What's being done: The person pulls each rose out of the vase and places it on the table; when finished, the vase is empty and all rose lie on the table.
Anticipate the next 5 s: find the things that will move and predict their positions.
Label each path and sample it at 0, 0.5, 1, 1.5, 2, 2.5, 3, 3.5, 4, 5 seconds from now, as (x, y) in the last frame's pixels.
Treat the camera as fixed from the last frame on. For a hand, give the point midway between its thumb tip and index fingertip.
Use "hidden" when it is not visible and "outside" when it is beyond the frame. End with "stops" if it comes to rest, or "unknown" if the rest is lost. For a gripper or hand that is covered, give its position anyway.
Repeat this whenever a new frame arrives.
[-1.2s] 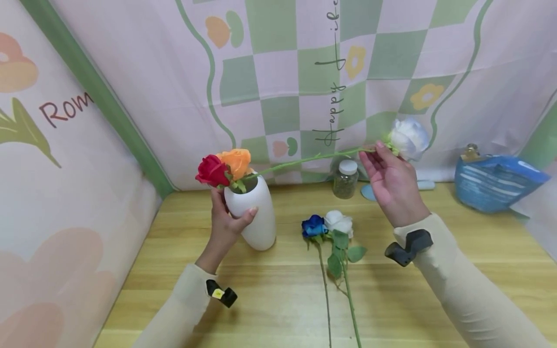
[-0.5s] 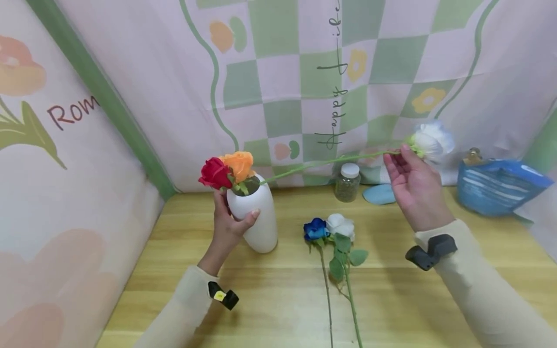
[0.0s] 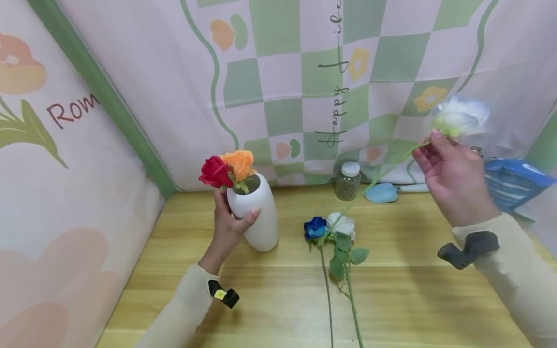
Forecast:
pale blue-white rose: (460, 116) (388, 170) (370, 198) (367, 212) (363, 217) (363, 218) (363, 218) (363, 218) (363, 218) hidden
right hand: (444, 136) (397, 189) (381, 217) (379, 230) (375, 235) (377, 239) (386, 229) (387, 154) (322, 140) (248, 169)

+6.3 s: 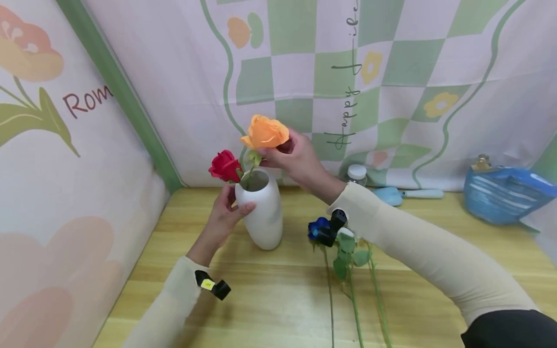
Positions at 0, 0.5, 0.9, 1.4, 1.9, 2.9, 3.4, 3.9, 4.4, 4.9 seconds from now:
orange rose: (265, 133) (291, 139) (299, 142) (304, 138) (319, 140) (358, 145) (364, 149) (373, 151) (377, 159) (386, 157)
right hand: (272, 140) (297, 143) (306, 143) (312, 140) (324, 140) (361, 142) (368, 145) (376, 147) (379, 157) (391, 154)

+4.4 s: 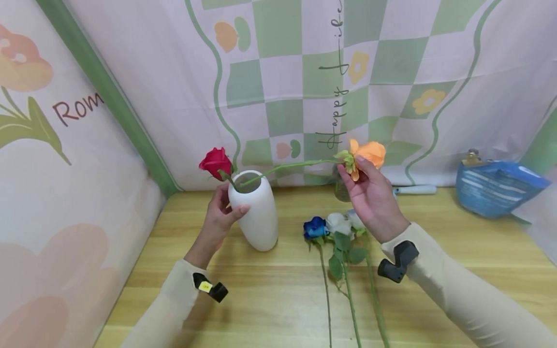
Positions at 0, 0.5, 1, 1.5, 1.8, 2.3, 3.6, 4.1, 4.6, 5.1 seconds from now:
orange rose: (367, 157) (376, 154) (408, 136) (415, 152) (411, 165) (401, 198) (385, 223) stops
right hand: (368, 154) (380, 152) (410, 136) (419, 153) (416, 171) (409, 208) (394, 231) (398, 233) (412, 227) (386, 195)

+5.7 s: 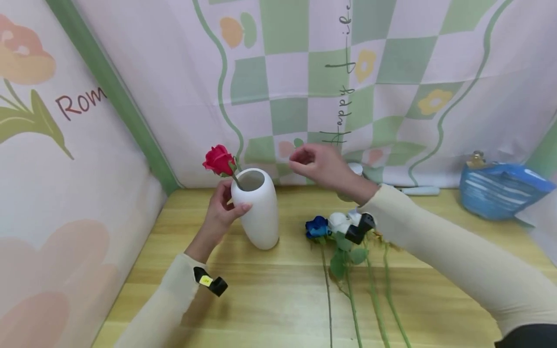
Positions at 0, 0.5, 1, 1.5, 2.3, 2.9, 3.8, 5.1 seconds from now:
red rose: (219, 160) (219, 160) (217, 161) (226, 157) (247, 141) (264, 130) (293, 116) (328, 105)
right hand: (301, 164) (240, 165) (231, 171) (238, 166) (253, 151) (266, 139) (292, 123) (325, 111)

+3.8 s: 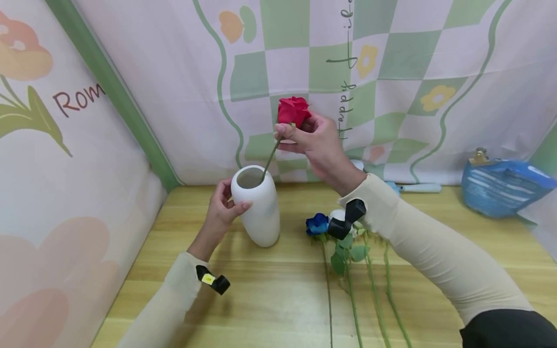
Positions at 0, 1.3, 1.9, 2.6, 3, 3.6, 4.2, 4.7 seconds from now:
red rose: (293, 112) (329, 101) (340, 97) (362, 98) (377, 107) (386, 132) (437, 134) (433, 162)
right hand: (293, 120) (326, 107) (335, 103) (358, 101) (372, 108) (383, 130) (432, 135) (437, 168)

